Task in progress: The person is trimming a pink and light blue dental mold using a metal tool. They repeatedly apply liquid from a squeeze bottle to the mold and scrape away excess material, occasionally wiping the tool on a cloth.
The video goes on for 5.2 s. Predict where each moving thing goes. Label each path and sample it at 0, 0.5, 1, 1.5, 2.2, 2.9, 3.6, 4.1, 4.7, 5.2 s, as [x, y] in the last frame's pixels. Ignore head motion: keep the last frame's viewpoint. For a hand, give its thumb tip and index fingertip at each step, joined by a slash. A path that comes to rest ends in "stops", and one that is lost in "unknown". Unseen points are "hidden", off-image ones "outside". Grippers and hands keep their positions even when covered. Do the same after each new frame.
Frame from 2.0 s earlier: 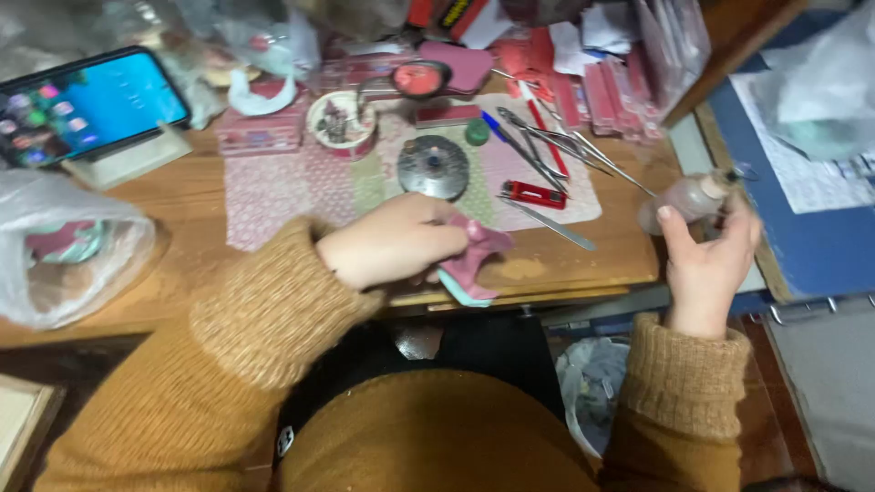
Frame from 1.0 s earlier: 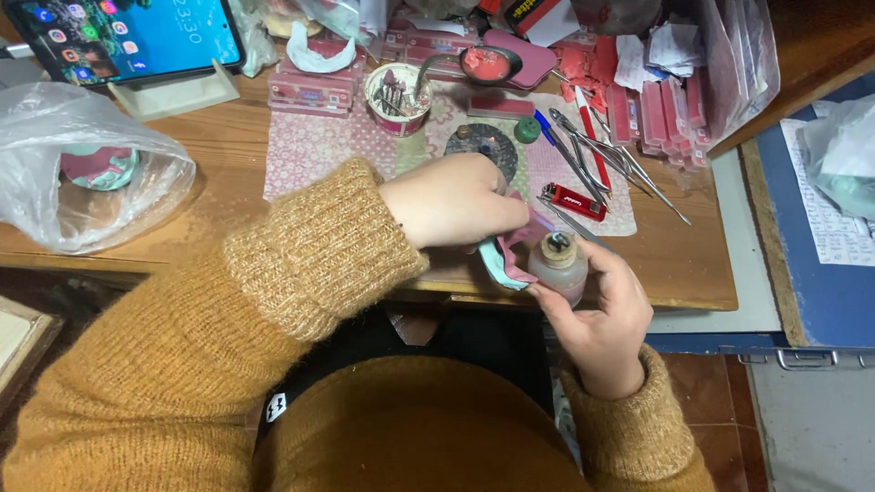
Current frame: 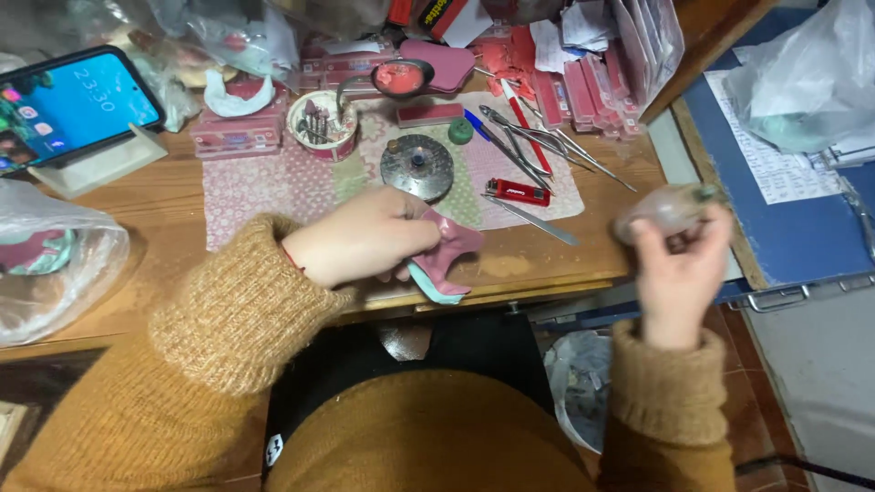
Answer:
pink and light blue dental mold: [443, 257] [460, 284] [483, 295] [471, 296] [464, 318] [460, 311] [449, 268] [445, 273] [456, 280] [502, 318]
translucent squeeze bottle with nozzle: [664, 216] [666, 196] [666, 196] [666, 196] [666, 196] [666, 196] [533, 274] [497, 279] [654, 205] [648, 204]
left hand: [438, 234]/[434, 258] [445, 273]/[466, 261] [485, 319]/[472, 264] [469, 302]/[461, 261] [471, 304]/[455, 279] [463, 302]/[465, 284] [439, 254]/[449, 248] [440, 252]/[451, 250] [447, 264]/[462, 258] [488, 318]/[497, 279]
right hand: [639, 224]/[689, 198] [608, 247]/[617, 230] [491, 300]/[491, 263] [487, 299]/[487, 248] [484, 291]/[482, 263] [488, 297]/[488, 270] [517, 291]/[553, 241] [483, 296]/[507, 253] [636, 218]/[673, 194] [512, 319]/[534, 244]

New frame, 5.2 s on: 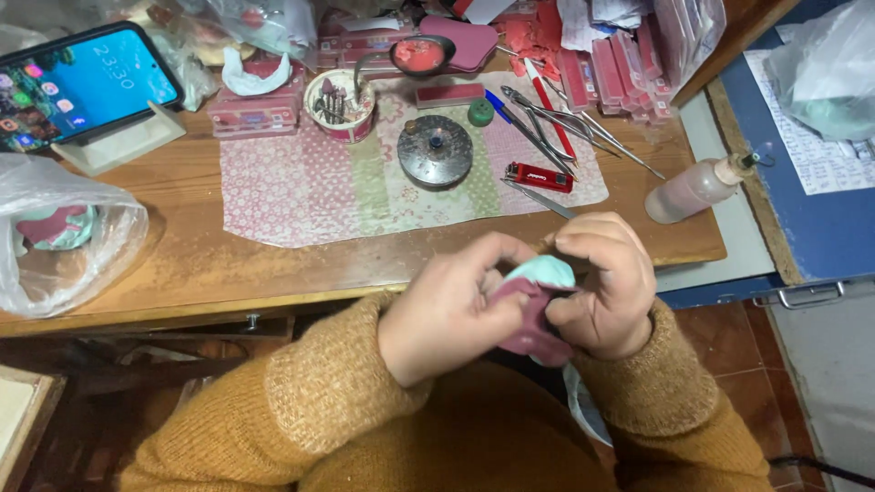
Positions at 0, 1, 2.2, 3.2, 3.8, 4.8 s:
pink and light blue dental mold: [533, 306] [502, 297] [476, 296] [488, 286] [489, 264] [461, 233]
translucent squeeze bottle with nozzle: [694, 190] [694, 190] [694, 190] [694, 190] [694, 190] [545, 278]
left hand: [518, 305]/[529, 265] [498, 294]/[505, 260] [480, 275]/[479, 266] [485, 278]/[473, 260] [482, 273]/[487, 245] [439, 235]/[451, 195]
right hand: [546, 308]/[573, 230] [549, 294]/[580, 248] [494, 277]/[484, 251] [503, 278]/[496, 251] [532, 242]/[514, 186] [521, 311]/[544, 265]

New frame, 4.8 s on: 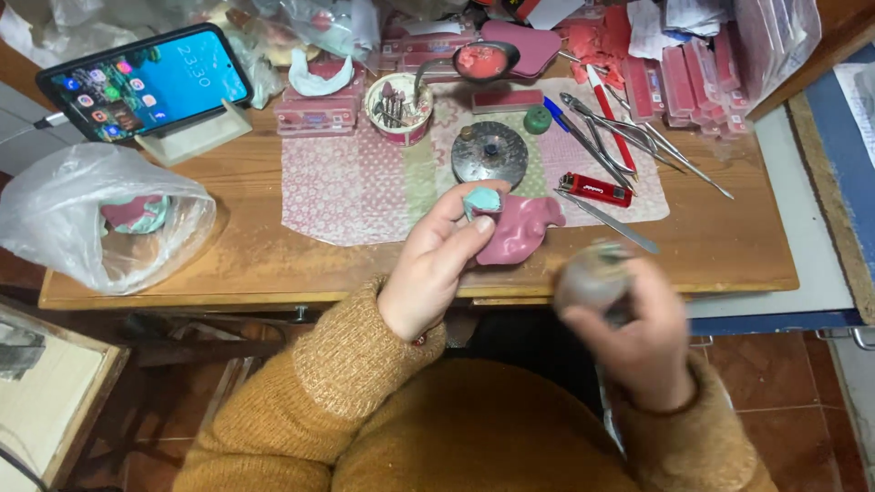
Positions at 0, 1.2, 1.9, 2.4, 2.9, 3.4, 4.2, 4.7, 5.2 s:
pink and light blue dental mold: [511, 227] [507, 227] [484, 236] [487, 244] [488, 239] [492, 225] [484, 228] stops
translucent squeeze bottle with nozzle: [595, 280] [585, 262] [771, 213] stops
flat metal scalpel: [608, 221] [608, 221] [608, 221] [597, 213] [594, 214] [640, 231] [566, 290] [519, 274] [516, 271]
left hand: [489, 227]/[504, 188] [495, 231]/[501, 188] [493, 270]/[493, 178] [497, 282]/[493, 186] [491, 274]/[499, 187] [489, 253]/[499, 186] [479, 249]/[493, 182] stops
right hand: [566, 311]/[593, 267] [564, 275]/[594, 236] [750, 233]/[831, 229] [639, 242]/[633, 232] [640, 249]/[631, 239] [612, 279]/[603, 245] [557, 283]/[569, 273] [511, 271]/[532, 264] [505, 269]/[524, 265]

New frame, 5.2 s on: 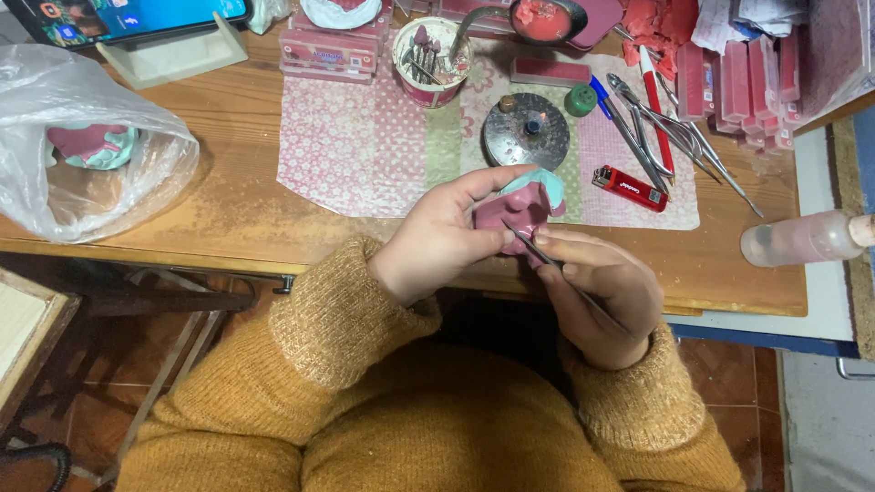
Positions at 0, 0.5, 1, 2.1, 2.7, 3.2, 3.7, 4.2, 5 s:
pink and light blue dental mold: [520, 210] [521, 223] [524, 225] [516, 215] [531, 223] [563, 208] [570, 209] [571, 214] [571, 217]
translucent squeeze bottle with nozzle: [804, 239] [804, 239] [804, 239] [804, 239] [822, 238] [733, 259] [596, 274] [572, 283] [593, 274]
flat metal scalpel: [571, 280] [582, 279] [597, 282] [673, 307] outside [816, 313] [694, 314] [675, 313] [691, 311]
left hand: [505, 235]/[535, 169] [505, 240]/[537, 179] [520, 232]/[539, 187] [509, 221]/[527, 173] [521, 198]/[535, 191] [534, 211]/[541, 185] [548, 241]/[531, 205] [550, 247]/[535, 210] [550, 248]/[529, 210]
right hand: [543, 267]/[571, 269] [556, 267]/[584, 273] [567, 274]/[587, 283] [622, 291]/[635, 303] [843, 274]/[868, 297] [711, 277]/[784, 291] [575, 304]/[645, 304] [555, 319]/[621, 317] [575, 300]/[634, 313]

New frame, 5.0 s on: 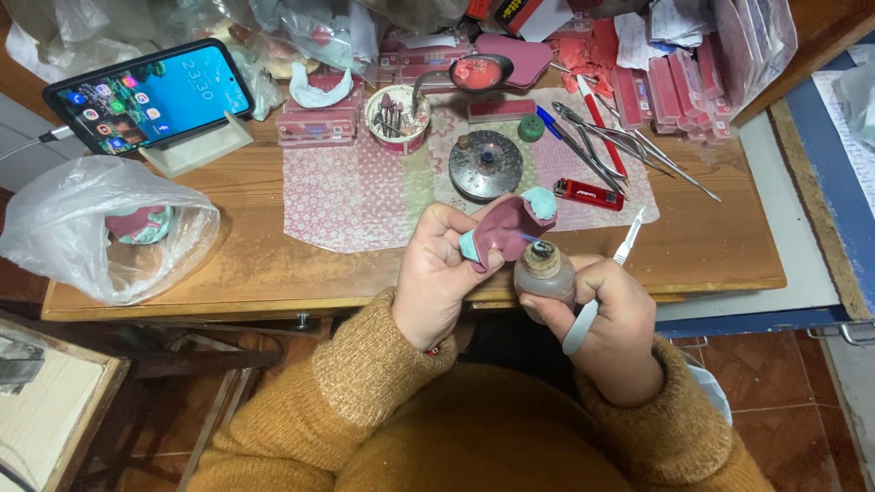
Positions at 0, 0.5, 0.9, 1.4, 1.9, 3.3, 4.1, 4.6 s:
pink and light blue dental mold: [507, 227] [499, 228] [502, 239] [492, 224] [485, 216] [476, 211] [472, 205] [470, 204]
translucent squeeze bottle with nozzle: [544, 273] [686, 231] [741, 208] [715, 201] stops
flat metal scalpel: [604, 283] [744, 259] [790, 247] [602, 283] [538, 262] [512, 243] [510, 253] [516, 257]
left hand: [495, 256]/[473, 228] [472, 241]/[467, 209] [472, 238]/[480, 207] [465, 223]/[475, 196] [460, 217]/[468, 186] [451, 218]/[457, 188] [450, 216]/[451, 185] [449, 216]/[448, 186]
right hand: [528, 297]/[577, 298] [658, 244]/[723, 263] [728, 219]/[792, 226] [624, 283]/[604, 267] [510, 255]/[532, 245] [491, 236]/[514, 244] [498, 250]/[515, 251] [502, 252]/[520, 257]

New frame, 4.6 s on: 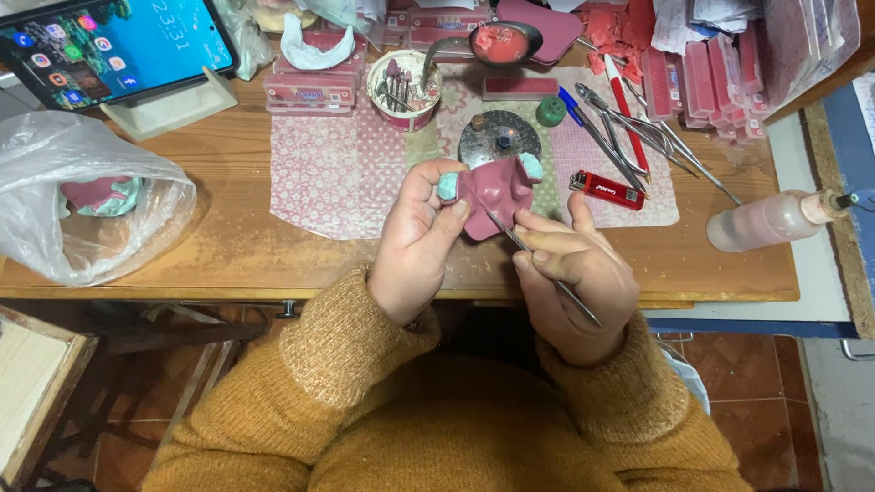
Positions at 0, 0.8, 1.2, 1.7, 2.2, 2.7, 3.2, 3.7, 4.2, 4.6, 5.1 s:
pink and light blue dental mold: [491, 195] [496, 201] [502, 207] [513, 225] [502, 243] [506, 258] [503, 269] [505, 270] [495, 282] [493, 270] [511, 288]
flat metal scalpel: [540, 262] [553, 271] [568, 271] [576, 276] [578, 261] [584, 270] [572, 224] [561, 223] [597, 226] [659, 246] [605, 247]
small pink offcut piece: hidden hidden hidden hidden hidden hidden hidden hidden [555, 277] [616, 262] hidden
left hand: [466, 206]/[467, 172] [471, 211]/[471, 175] [477, 215]/[479, 181] [488, 222]/[495, 195] [483, 240]/[499, 209] [490, 251]/[506, 218] [501, 239]/[528, 202] [497, 256]/[526, 215] [499, 267]/[526, 236] [498, 250]/[518, 221] [520, 275]/[521, 216]
right hand: [523, 254]/[546, 265] [528, 262]/[551, 270] [546, 267]/[559, 268] [558, 278]/[575, 274] [567, 272]/[572, 256] [566, 286]/[572, 266] [524, 260]/[548, 246] [514, 266]/[553, 249] [561, 269]/[593, 248] [614, 248]/[656, 249] [539, 265]/[593, 266]

